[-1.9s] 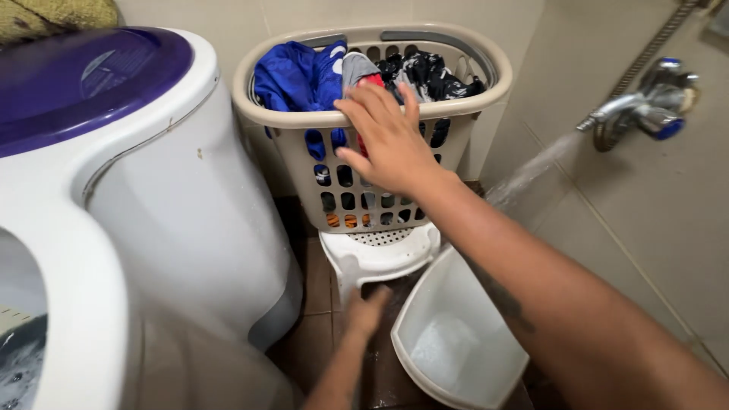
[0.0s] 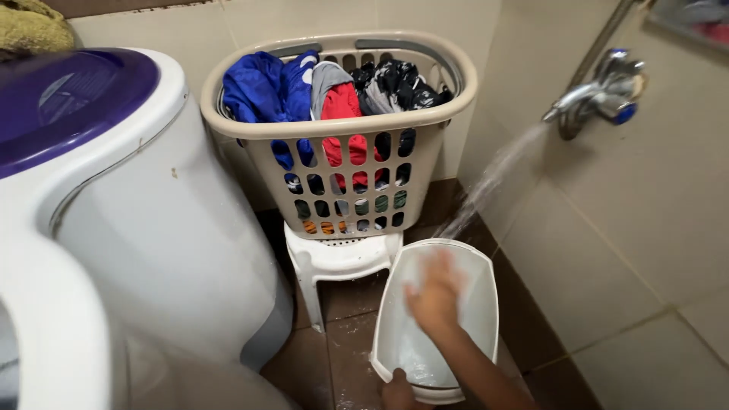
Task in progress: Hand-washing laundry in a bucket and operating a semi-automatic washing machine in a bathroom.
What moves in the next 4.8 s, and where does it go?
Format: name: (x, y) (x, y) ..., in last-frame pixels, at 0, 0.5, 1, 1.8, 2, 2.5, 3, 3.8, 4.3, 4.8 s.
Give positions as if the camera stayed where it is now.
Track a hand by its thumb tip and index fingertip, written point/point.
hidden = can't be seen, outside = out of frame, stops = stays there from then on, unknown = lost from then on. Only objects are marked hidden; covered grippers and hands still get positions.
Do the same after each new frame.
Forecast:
white plastic bucket: (439, 319) (429, 322) outside stops
left hand: (400, 368)/(404, 364) outside outside unknown
right hand: (407, 292)/(426, 258) (478, 322)/(490, 291) (365, 330)/(370, 290) unknown

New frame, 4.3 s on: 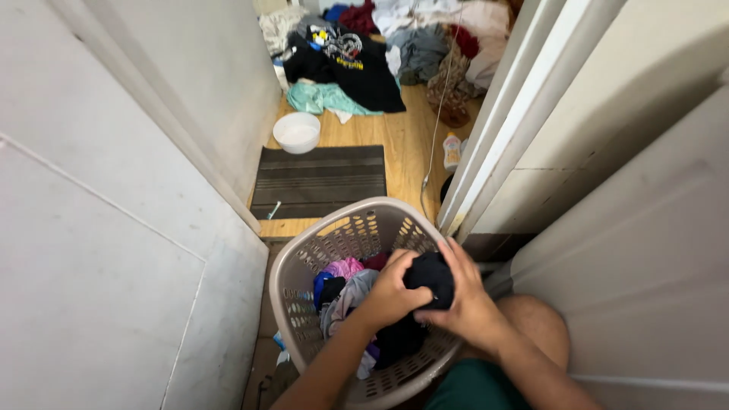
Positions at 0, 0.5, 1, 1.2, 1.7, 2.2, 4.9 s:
small black garment: (429, 279) hidden hidden outside hidden hidden hidden

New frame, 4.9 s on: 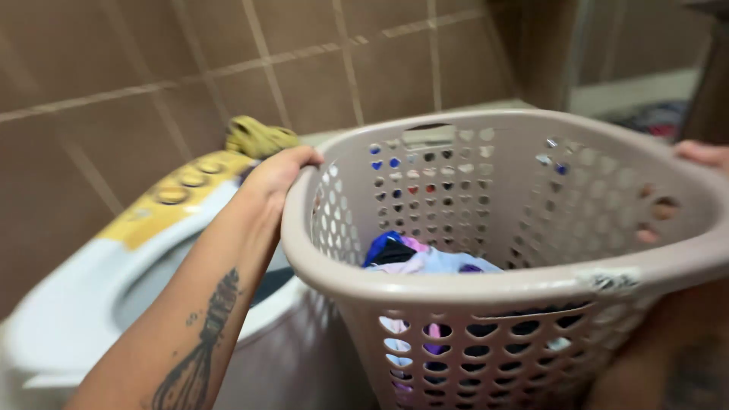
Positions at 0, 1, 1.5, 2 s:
dusty pink perforated laundry basket: (501, 251) (487, 335) (483, 372) (482, 405)
left hand: (324, 153)/(329, 162) (368, 280)/(368, 277) (409, 301)/(402, 297) (416, 329)/(410, 329)
right hand: outside/(677, 189) (639, 337)/(617, 340) (576, 409)/outside outside

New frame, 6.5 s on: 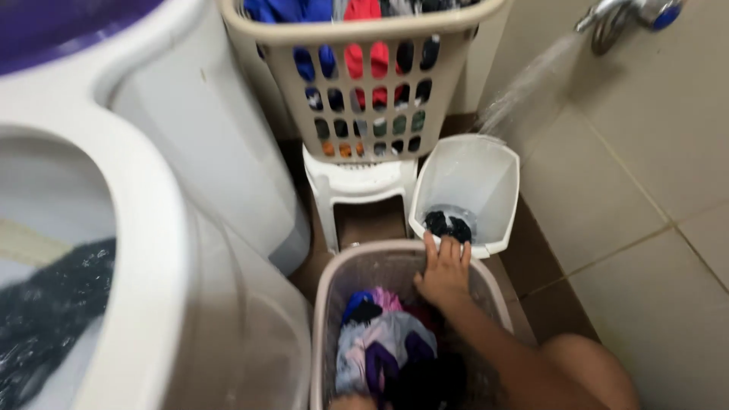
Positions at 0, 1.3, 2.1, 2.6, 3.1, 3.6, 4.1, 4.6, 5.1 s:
dusty pink perforated laundry basket: (408, 333) (420, 311) stops
lavender and purple garment: (383, 351) (407, 253) (445, 180) (437, 211) (437, 211) hidden hidden hidden hidden
black garment with white logo: (431, 382) (431, 382) (431, 382) (399, 363) (390, 364) (419, 252) (495, 73) (458, 209) (458, 209)
maroon garment: (424, 315) (424, 315) (424, 315) (424, 315) (424, 315) (459, 207) (460, 219) (442, 253) (442, 253)
left hand: (380, 401)/(367, 392) (410, 273)/(395, 249) (420, 257)/(395, 242) unknown
right hand: (415, 278)/(428, 233) (408, 277)/(422, 247) (462, 213)/(474, 212) (406, 367)/(413, 343) (394, 366)/(404, 358) (443, 233)/(442, 232) (553, 58)/(582, 72) (387, 326)/(404, 285) (385, 334)/(397, 310)

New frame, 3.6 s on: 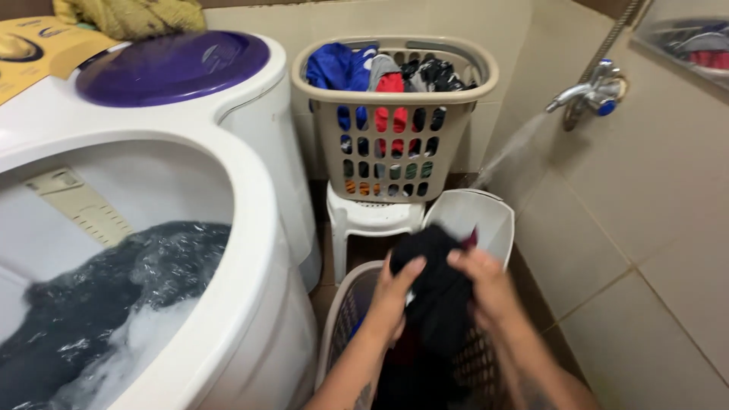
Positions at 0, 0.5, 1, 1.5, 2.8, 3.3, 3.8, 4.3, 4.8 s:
black garment with white logo: (433, 285) (500, 147) (467, 261) (467, 261) (467, 261) hidden hidden hidden hidden
maroon garment: (468, 241) (468, 254) (452, 293) (452, 293) (450, 295) (439, 287) (478, 259) stops
blue, pink and black clothes bunch: (388, 340) (388, 340) (388, 333) (392, 348) (453, 242) (453, 242) (453, 242) (453, 242) hidden
black garment with light blue print: hidden hidden hidden hidden (414, 361) (414, 361) (404, 380) (402, 376) (455, 246)
gray patterned garment: hidden hidden hidden hidden hidden hidden hidden (407, 314) (471, 332)
left hand: (420, 263)/(418, 245) (492, 168)/(462, 139) (394, 350)/(367, 332) (398, 375)/(364, 351) (405, 321)/(400, 308) (370, 326)/(360, 295) (378, 331)/(365, 305) (384, 331)/(366, 299) (457, 277)/(443, 246)
right hand: (455, 257)/(454, 257) (537, 140)/(558, 150) (396, 361)/(415, 324) (393, 373)/(405, 351) (457, 282)/(477, 291) (469, 241)/(460, 247) (385, 333)/(385, 323) (398, 372)/(402, 359) (453, 268)/(455, 244)

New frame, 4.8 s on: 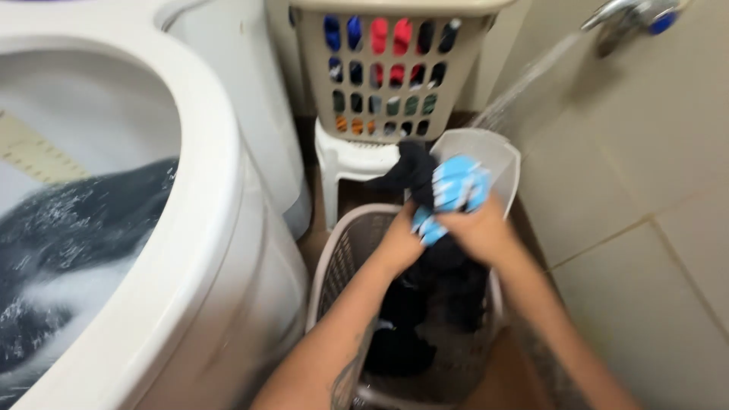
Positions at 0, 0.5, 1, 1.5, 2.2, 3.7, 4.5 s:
black garment with light blue print: (442, 194) (508, 97) (470, 181) stops
gray patterned garment: (453, 285) (456, 215) (433, 214) (433, 214) (433, 214) (442, 233) (470, 198)
pale blue garment with red and navy patches: hidden hidden hidden hidden hidden (445, 187) (425, 170)
left hand: (443, 227)/(430, 193) (492, 134)/(488, 87) (351, 281)/(349, 263) (368, 289)/(360, 262) (363, 293)/(354, 266) (372, 299)/(369, 260) (376, 301)/(368, 263)
right hand: (439, 217)/(443, 192) (507, 125)/(531, 89) (380, 281)/(391, 242) (368, 338)/(369, 295) (378, 307)/(385, 288) (423, 230)/(430, 237) (415, 187)/(432, 153)

